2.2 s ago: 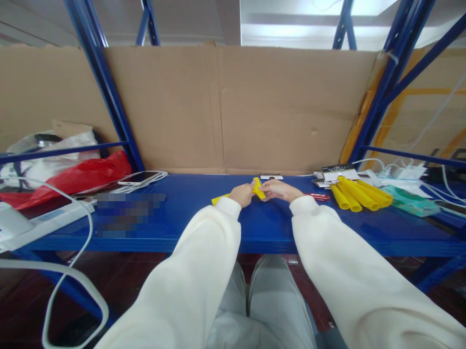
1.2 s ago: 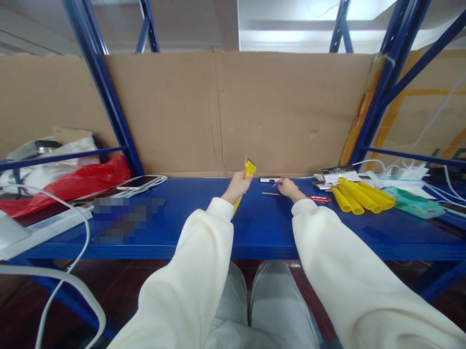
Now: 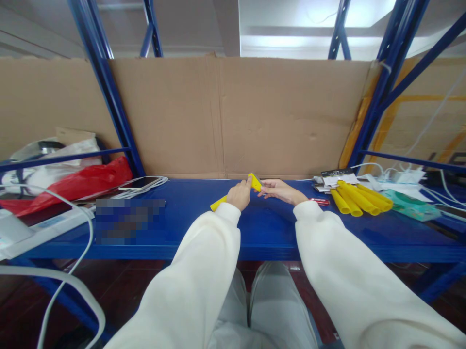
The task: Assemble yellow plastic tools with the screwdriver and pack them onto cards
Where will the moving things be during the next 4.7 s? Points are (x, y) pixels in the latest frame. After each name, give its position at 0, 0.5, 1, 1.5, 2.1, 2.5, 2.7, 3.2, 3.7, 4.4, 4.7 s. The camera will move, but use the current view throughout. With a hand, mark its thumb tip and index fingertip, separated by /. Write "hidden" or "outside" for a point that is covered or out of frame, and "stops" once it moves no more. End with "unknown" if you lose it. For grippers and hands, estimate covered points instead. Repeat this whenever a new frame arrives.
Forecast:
yellow plastic scraper: (253, 183) (254, 185) (254, 185) (246, 175) (243, 199) stops
left hand: (246, 189)/(250, 177) (246, 190)/(252, 178) (246, 190)/(252, 178) (246, 178)/(249, 173) (251, 191)/(251, 187) stops
right hand: (257, 190)/(255, 187) (256, 187)/(262, 191) (257, 188)/(262, 192) (277, 181)/(275, 185) (277, 189)/(271, 187) (278, 189)/(273, 188) (280, 189)/(276, 190) (274, 189)/(273, 190) (274, 190)/(273, 192) (262, 184)/(261, 187) (258, 188)/(259, 192)

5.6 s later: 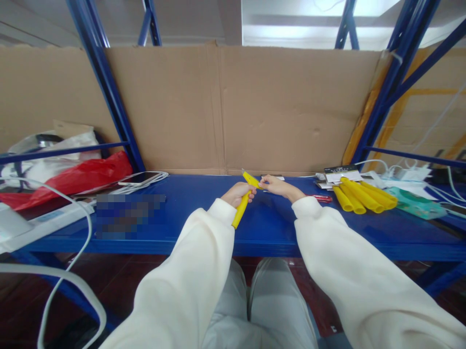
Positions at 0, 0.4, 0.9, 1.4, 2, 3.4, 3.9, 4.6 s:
yellow plastic scraper: (245, 197) (244, 196) (241, 195) (238, 196) stops
red-handled screwdriver: (317, 198) (317, 198) (317, 198) (304, 196) (293, 194) (288, 192) stops
left hand: (255, 190)/(258, 186) (256, 190)/(258, 184) (250, 187)/(250, 183) (244, 192)/(247, 189) (244, 192)/(246, 189) (246, 191)/(246, 190) (243, 192)/(245, 190) (240, 192)/(244, 191)
right hand: (258, 184)/(260, 188) (255, 183)/(258, 185) (264, 172)/(266, 178) unknown

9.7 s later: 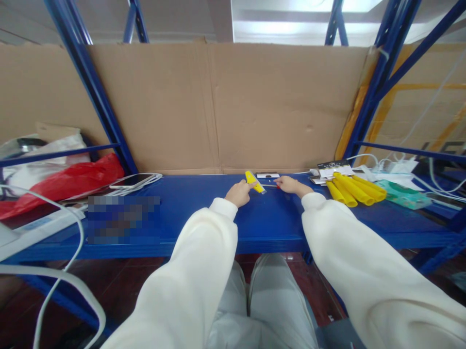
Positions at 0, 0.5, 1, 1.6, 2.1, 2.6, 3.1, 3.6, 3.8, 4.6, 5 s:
yellow plastic scraper: (252, 183) (252, 188) (253, 189) (251, 184) (251, 185) (251, 183) (249, 179) (249, 177) (244, 169) (247, 197) (247, 196)
red-handled screwdriver: (277, 185) (296, 189) stops
left hand: (246, 191)/(256, 183) (247, 195)/(255, 187) (247, 194)/(254, 188) (246, 192)/(252, 184) (246, 193)/(253, 185) (246, 191)/(252, 183) (246, 188)/(252, 176) (242, 189)/(254, 179) (243, 181)/(248, 165) (253, 190)/(249, 176) (252, 189)/(249, 178)
right hand: (275, 183)/(271, 184) (267, 184)/(267, 184) (271, 182)/(271, 181) (255, 187)/(255, 189) (256, 188)/(255, 190) (255, 181)/(255, 179) (258, 185)/(260, 185) (256, 180)/(261, 184) (268, 174)/(265, 178) (269, 181)/(268, 181) (275, 183)/(271, 183)

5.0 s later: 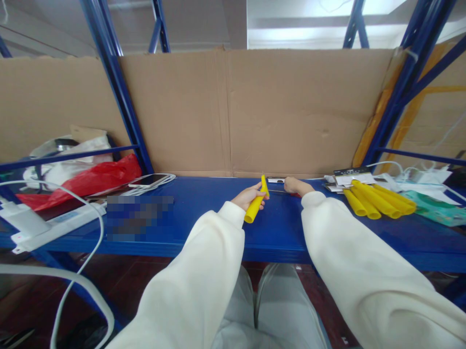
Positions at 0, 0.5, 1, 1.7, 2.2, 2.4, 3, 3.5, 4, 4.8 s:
yellow plastic scraper: (258, 201) (257, 201) (258, 200) (258, 199) (258, 198) (258, 199) (257, 198) (257, 200) (253, 198) (249, 197)
red-handled screwdriver: (288, 193) (288, 193) (288, 193) (288, 193) (288, 193) (288, 193) (288, 193) (288, 193) (288, 193) (301, 185)
left hand: (264, 194)/(261, 182) (263, 194)/(262, 181) (266, 192)/(268, 182) (266, 191)/(267, 182) (265, 191)/(268, 183) (266, 191)/(268, 183) (266, 190)/(270, 181) (268, 193)/(271, 183) (260, 190)/(259, 181) (257, 188)/(251, 178)
right hand: (286, 189)/(283, 188) (273, 181)/(275, 181) (265, 181)/(270, 182) (266, 180)/(268, 180) (265, 180)/(269, 181) (265, 180)/(269, 182) (264, 179)/(270, 180) (265, 183)/(268, 186) (285, 185)/(290, 187) (293, 188)/(295, 190)

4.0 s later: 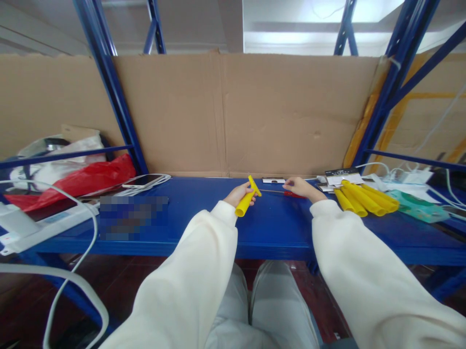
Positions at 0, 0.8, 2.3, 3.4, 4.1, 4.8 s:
left hand: (254, 190)/(253, 182) (251, 188)/(245, 178) stops
right hand: (278, 185)/(284, 187) (286, 188)/(288, 190) (285, 190)/(288, 188) (284, 193)/(288, 195) (283, 192)/(286, 192) (286, 189)/(285, 189)

